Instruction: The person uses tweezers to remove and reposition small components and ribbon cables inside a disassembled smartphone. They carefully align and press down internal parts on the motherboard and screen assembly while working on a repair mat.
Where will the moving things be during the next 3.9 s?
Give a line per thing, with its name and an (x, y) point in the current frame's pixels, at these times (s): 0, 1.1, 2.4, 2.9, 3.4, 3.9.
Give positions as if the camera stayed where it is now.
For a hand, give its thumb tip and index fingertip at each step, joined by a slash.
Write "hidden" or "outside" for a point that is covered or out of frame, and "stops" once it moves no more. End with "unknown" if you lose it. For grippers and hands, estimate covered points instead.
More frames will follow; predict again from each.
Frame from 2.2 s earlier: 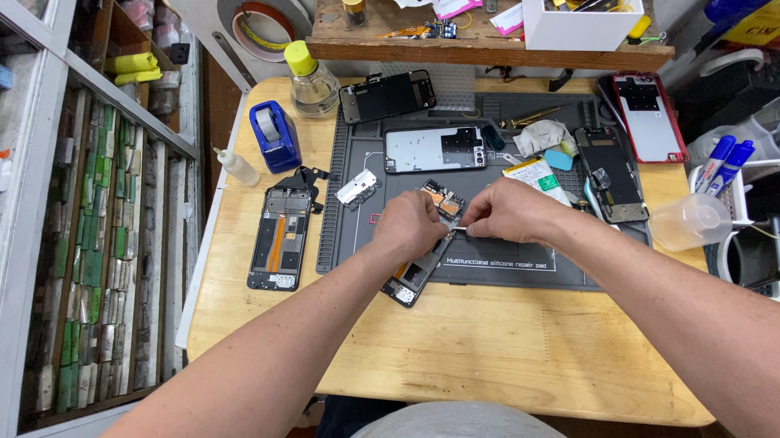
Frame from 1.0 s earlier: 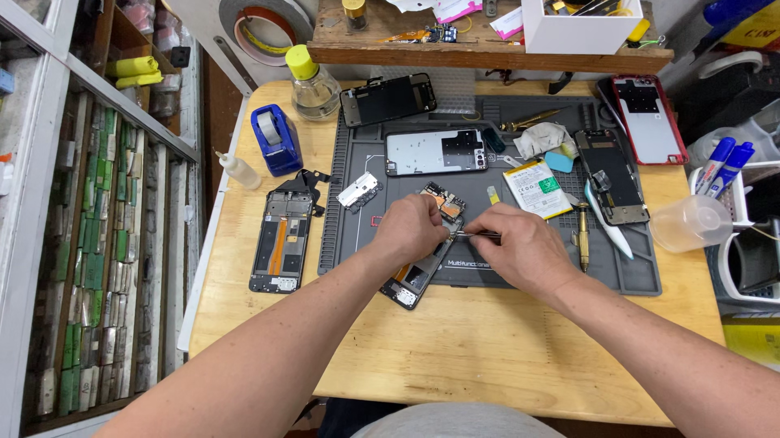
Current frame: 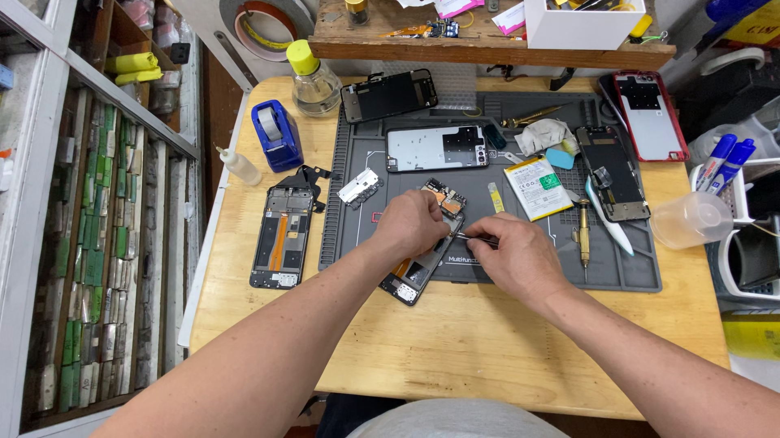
curved metal tweezers: (479, 238) (511, 247) (492, 242) (493, 242) (494, 242) (482, 239)
left hand: (446, 229)/(435, 227) (447, 221)/(437, 228) (305, 238)/(299, 232) (306, 235)/(297, 226) (309, 231)/(307, 228) (428, 226)/(430, 220)
right hand: (472, 244)/(470, 237) (503, 250)/(500, 245) (492, 251)/(498, 249) (491, 249)/(497, 251) (492, 250)/(499, 250) (477, 246)/(475, 234)

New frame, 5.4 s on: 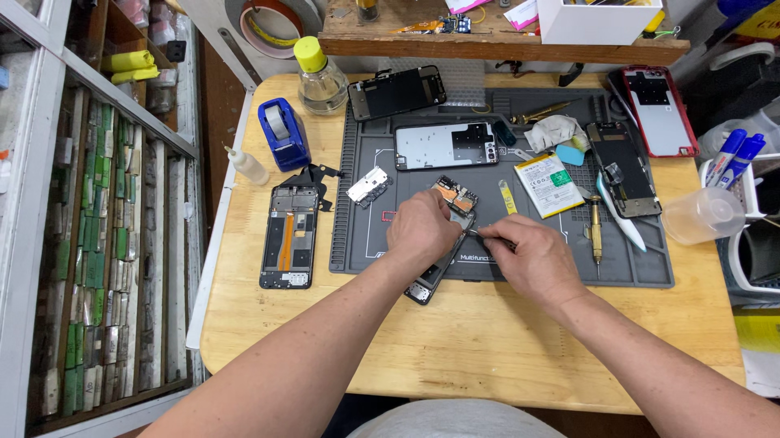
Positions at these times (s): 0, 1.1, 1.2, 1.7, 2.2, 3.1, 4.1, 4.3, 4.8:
left hand: (454, 231)/(442, 222) (457, 231)/(444, 222) (457, 231)/(444, 222) (456, 232)/(442, 222) (457, 232)/(443, 222) (443, 244)/(449, 222) (452, 270)/(418, 229) stops
right hand: (487, 241)/(484, 233) (489, 243)/(486, 235) (488, 243)/(485, 235) (487, 242)/(484, 235) (486, 243)/(484, 237) (490, 240)/(488, 232) (469, 206)/(475, 199) (467, 206)/(470, 203) (467, 211)/(469, 207)

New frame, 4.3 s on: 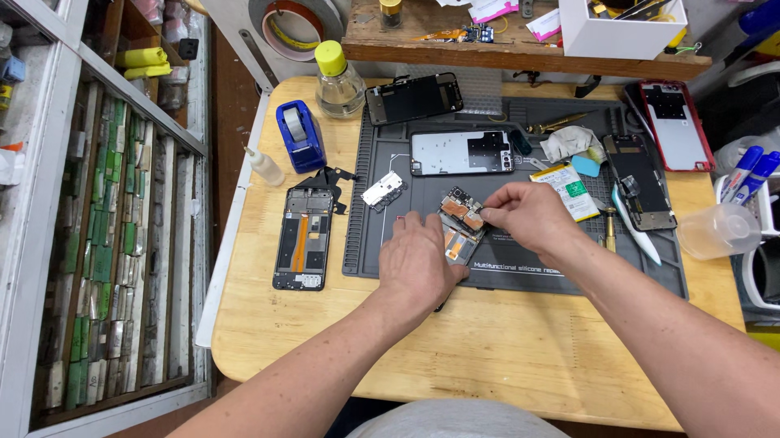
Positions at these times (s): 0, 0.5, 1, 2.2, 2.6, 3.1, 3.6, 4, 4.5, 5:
open smartphone frame with copper-shielded motherboard: (447, 248) (447, 250) (448, 250) (450, 251) (448, 250) (449, 251) (451, 253) (451, 251) (467, 229) (483, 210)
left hand: (465, 277)/(433, 235) (467, 278)/(432, 233) (466, 278)/(431, 232) (470, 275)/(432, 231) (472, 275)/(433, 230) (474, 275)/(433, 229) (470, 273)/(434, 227) (469, 272)/(435, 230) (494, 198)/(442, 165) (471, 157)/(476, 132)
right hand: (481, 214)/(484, 212) (481, 219)/(483, 215) (482, 220)/(485, 216) (481, 221)/(486, 216) (481, 219)/(487, 213) (482, 220)/(487, 214) (485, 220)/(488, 215) (483, 218)/(487, 215) (499, 177)/(489, 166) (517, 158)/(519, 128)

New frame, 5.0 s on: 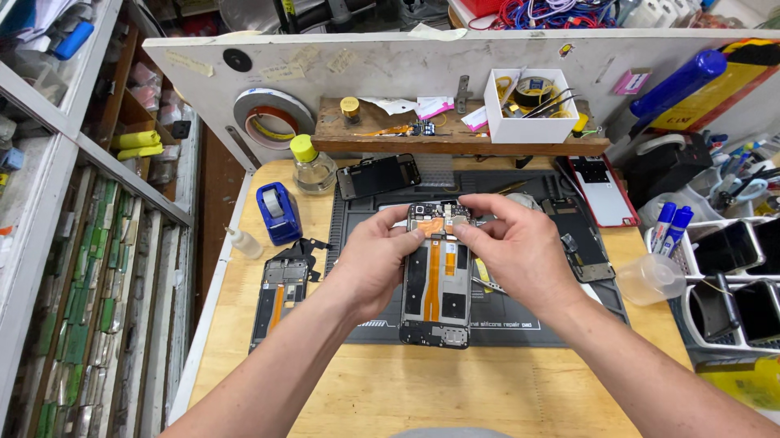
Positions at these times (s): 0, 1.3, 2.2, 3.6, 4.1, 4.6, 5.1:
open smartphone frame with copper-shielded motherboard: (438, 275) (439, 278) (436, 286) (447, 290) (434, 289) (420, 288) (444, 292)
left hand: (423, 232)/(429, 210) (409, 243)/(426, 194) (420, 223)/(428, 210) (428, 238)/(443, 218) (415, 241)/(423, 215) (400, 251)/(405, 217) (438, 249)/(453, 213)
right hand: (460, 231)/(461, 207) (467, 230)/(465, 209) (460, 240)/(460, 219) (473, 231)/(473, 226) (445, 240)/(458, 231) (432, 228)/(438, 234) (476, 243)/(479, 246)

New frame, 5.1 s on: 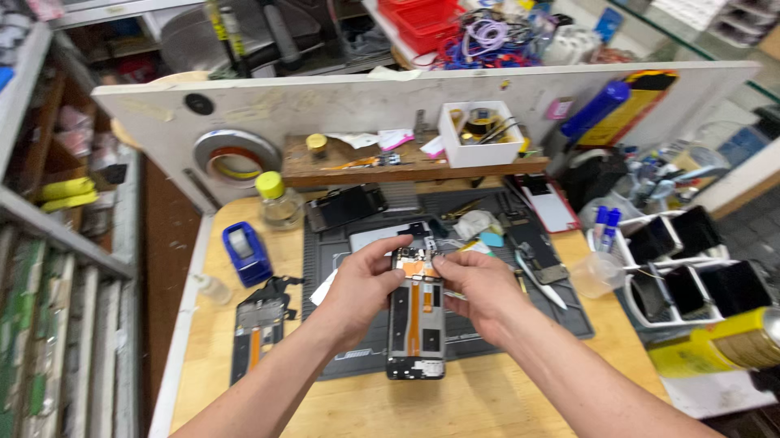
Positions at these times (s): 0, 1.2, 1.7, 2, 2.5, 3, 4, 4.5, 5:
open smartphone frame with copper-shielded motherboard: (417, 313) (436, 321) (432, 316) (433, 319) (436, 320) (438, 319) (436, 319) (437, 300) (427, 304)
left hand: (406, 272)/(415, 237) (419, 285)/(419, 254) (415, 273)/(425, 264) (415, 271)/(425, 267) (417, 270)/(427, 268) (417, 268)/(426, 267) (424, 267)/(431, 264) (404, 255)/(425, 246) (415, 264)/(415, 258)
right hand: (440, 262)/(443, 265) (451, 266)/(457, 271) (448, 262)/(457, 268) (446, 265)/(455, 275) (446, 264)/(461, 260) (441, 267)/(440, 255) (428, 262)/(430, 258) (437, 252)/(440, 239) (454, 253)/(441, 252)

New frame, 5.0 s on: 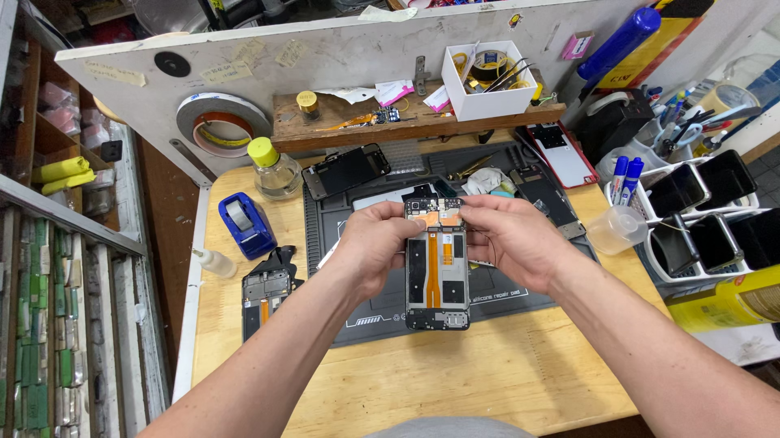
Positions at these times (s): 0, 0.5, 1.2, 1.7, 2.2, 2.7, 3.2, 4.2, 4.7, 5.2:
open smartphone frame with copper-shielded motherboard: (436, 264) (433, 269) (422, 268) (426, 268) (431, 266) (431, 259) (431, 258) (440, 260) (420, 267) (405, 306)
left hand: (422, 223)/(421, 216) (427, 221)/(424, 220) (412, 218)/(407, 219) (417, 221)/(411, 221) (424, 220)/(419, 219) (428, 214)/(426, 208) (429, 214)/(426, 211) (426, 213)/(417, 212) (402, 226)/(400, 221) (389, 271)/(383, 254)
right hand: (464, 209)/(449, 209) (464, 207)/(447, 216) (460, 220)/(446, 217) (448, 232)/(437, 218) (441, 228)/(440, 218) (446, 222)/(442, 213) (445, 224)/(444, 213) (430, 222)/(440, 203) (479, 208)/(480, 199) (471, 271)/(471, 252)

